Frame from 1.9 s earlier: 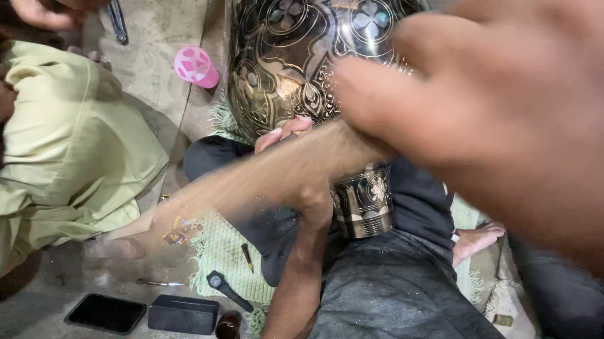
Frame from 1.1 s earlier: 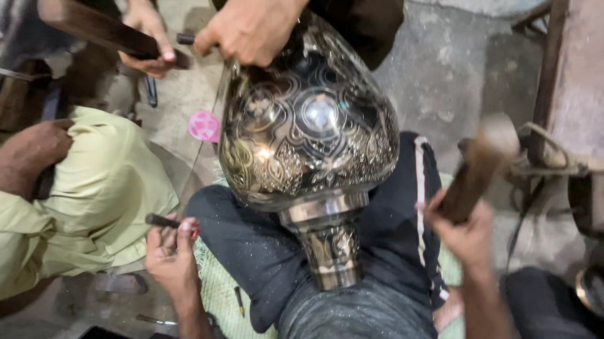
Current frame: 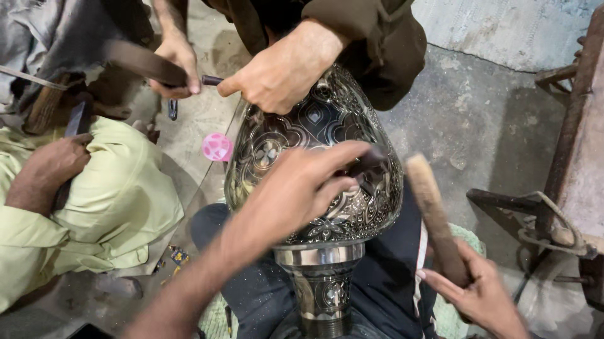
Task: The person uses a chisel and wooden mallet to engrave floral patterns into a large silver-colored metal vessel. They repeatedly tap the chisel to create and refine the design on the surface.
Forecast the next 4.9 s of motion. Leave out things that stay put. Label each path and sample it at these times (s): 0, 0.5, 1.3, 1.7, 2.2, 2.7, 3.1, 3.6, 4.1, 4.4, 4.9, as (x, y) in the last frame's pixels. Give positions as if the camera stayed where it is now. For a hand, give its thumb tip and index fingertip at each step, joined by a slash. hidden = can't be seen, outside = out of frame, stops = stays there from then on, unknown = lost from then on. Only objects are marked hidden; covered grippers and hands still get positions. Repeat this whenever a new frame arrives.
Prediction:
flat wooden mallet stick: (438, 222) (445, 185) (331, 164) (294, 171) (320, 173) (316, 112) (310, 134) (337, 155) (313, 150) (313, 171) (329, 177)
small dark metal chisel: (363, 164) (320, 190) hidden hidden hidden (315, 173) (312, 177) hidden hidden hidden hidden
left hand: (355, 183)/(370, 148) (333, 195)/(320, 169) (325, 196)/(324, 184) (319, 197)/(317, 184) (323, 192)/(325, 183) (321, 185)/(321, 171) (318, 179)/(317, 166) (317, 187)/(317, 179) (313, 188)/(319, 186) (317, 194)/(321, 185) (317, 191)/(318, 177)
right hand: (421, 272)/(429, 247) (502, 230)/(501, 208) (432, 136)/(426, 124) (436, 140)/(433, 135) (426, 145)/(413, 119) (428, 146)/(420, 124) (407, 151)/(398, 117) (437, 151)/(423, 127) (399, 142)/(389, 120) (419, 144)/(412, 128) (423, 138)/(416, 126)

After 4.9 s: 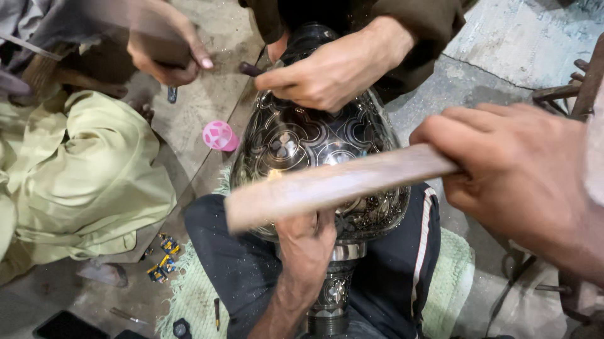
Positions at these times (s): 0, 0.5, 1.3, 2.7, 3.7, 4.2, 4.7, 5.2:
flat wooden mallet stick: (347, 184) (337, 132) (479, 135) (460, 124) (418, 156) (461, 130) (435, 154) (468, 152)
small dark metal chisel: hidden (322, 186) (308, 156) (342, 156) (348, 163) (345, 159) (339, 155) (335, 172)
left hand: (330, 194)/(332, 181) (337, 192)/(334, 180) (324, 175)/(317, 148) (332, 176)/(343, 146) (327, 175)/(350, 150) (337, 181)/(342, 148) (337, 178)/(345, 145) (342, 184)/(337, 153)
right hand: (448, 155)/(444, 142) (456, 160)/(449, 141) (498, 201)/(505, 174) (462, 200)/(471, 137) (457, 192)/(454, 144) (491, 194)/(492, 141) (488, 200)/(476, 150) (509, 194)/(503, 164)

